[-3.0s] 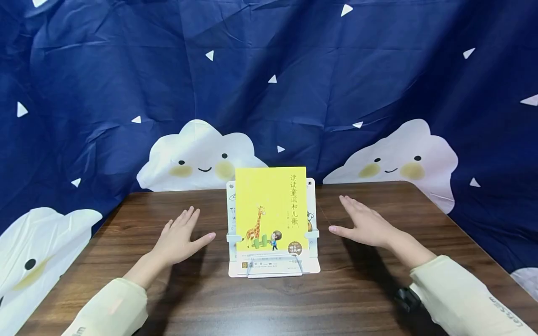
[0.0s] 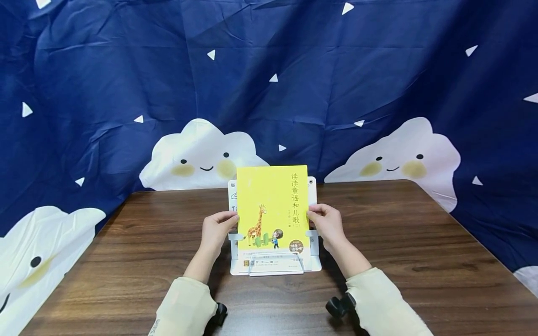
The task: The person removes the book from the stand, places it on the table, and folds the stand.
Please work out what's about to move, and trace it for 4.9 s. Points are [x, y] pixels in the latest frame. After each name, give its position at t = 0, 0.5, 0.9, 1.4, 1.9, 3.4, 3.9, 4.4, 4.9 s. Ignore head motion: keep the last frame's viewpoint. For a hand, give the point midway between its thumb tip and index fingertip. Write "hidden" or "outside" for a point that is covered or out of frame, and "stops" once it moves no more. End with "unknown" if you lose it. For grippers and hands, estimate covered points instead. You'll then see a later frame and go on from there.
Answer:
yellow children's book: [273, 217] [273, 216] [272, 210] [273, 202] [279, 186] [321, 184] [341, 197] [359, 211] [372, 224]
left hand: [244, 214] [244, 213] [243, 211] [243, 202] [246, 189] [284, 183] [303, 191] [321, 206] [336, 217]
right hand: [313, 210] [314, 210] [314, 204] [315, 196] [323, 183] [368, 176] [392, 190] [407, 202] [415, 213]

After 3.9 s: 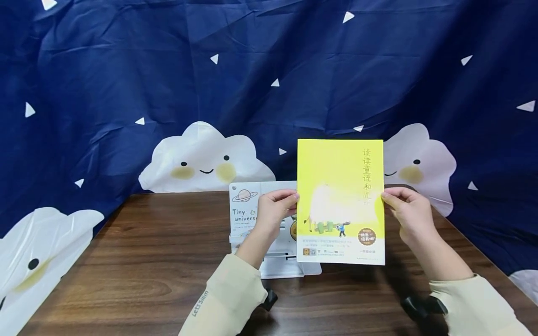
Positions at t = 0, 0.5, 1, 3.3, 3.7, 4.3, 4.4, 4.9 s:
yellow children's book: [340, 201] [358, 214] [370, 227] [375, 256] stops
left hand: [303, 194] [322, 208] [336, 220] [346, 252] [345, 253] [340, 247] [340, 245] [344, 246]
right hand: [390, 194] [405, 205] [413, 216] unknown

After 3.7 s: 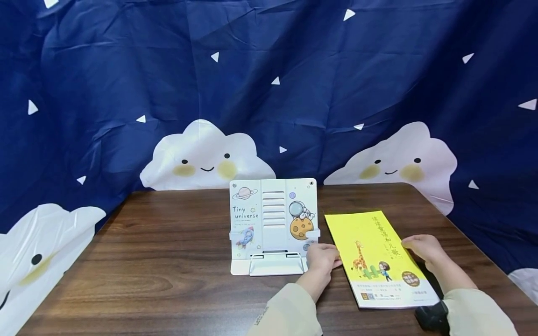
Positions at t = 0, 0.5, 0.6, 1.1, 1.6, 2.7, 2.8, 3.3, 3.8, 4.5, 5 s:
left hand: [344, 251] [339, 245] [339, 243] [343, 244] [340, 242] [332, 226] [329, 223] [295, 212] [271, 207] [235, 208] [226, 212]

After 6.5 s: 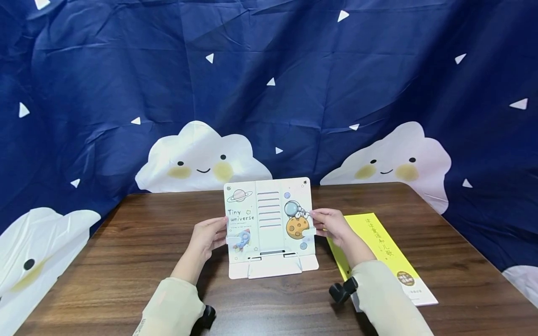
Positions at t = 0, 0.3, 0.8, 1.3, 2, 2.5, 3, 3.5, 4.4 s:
white folding book stand with space cartoons: [271, 227] [270, 227] [268, 229] [267, 230] [263, 231] [261, 233] [258, 234] stops
left hand: [235, 219] [234, 221] [234, 228] [235, 234] [238, 245] [241, 251] [245, 259] [249, 263] [258, 267]
right hand: [314, 214] [312, 213] [309, 208] [306, 205] [296, 199] [287, 197] [280, 196] [272, 195] [264, 197]

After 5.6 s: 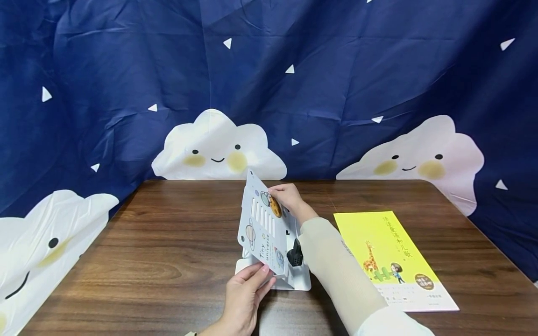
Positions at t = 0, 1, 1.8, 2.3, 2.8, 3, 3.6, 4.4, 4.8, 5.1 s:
left hand: [275, 265] [276, 265] [268, 264] [244, 247] [234, 233] [234, 233] [245, 220] [257, 215] [266, 212] [275, 210]
right hand: [275, 191] [273, 191] [277, 188] [292, 189] [296, 207] [291, 224] [280, 259] [280, 259] [283, 257] [287, 258]

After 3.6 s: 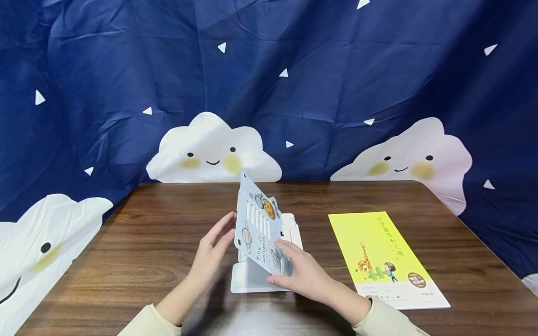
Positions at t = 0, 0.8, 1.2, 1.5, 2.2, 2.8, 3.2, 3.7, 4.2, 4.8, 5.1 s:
white folding book stand with space cartoons: [265, 236] [266, 234] [269, 233] [272, 232] [283, 233] [276, 233] [268, 235] [260, 236] [254, 239] [252, 243] [252, 243]
left hand: [240, 221] [253, 216] [261, 213] [270, 210] [297, 206] [279, 208] [258, 214] [235, 224] [219, 235] [217, 244] [216, 245]
right hand: [276, 259] [276, 259] [279, 258] [283, 259] [289, 259] [285, 258] [279, 261] [274, 265] [268, 269] [264, 271] [262, 272]

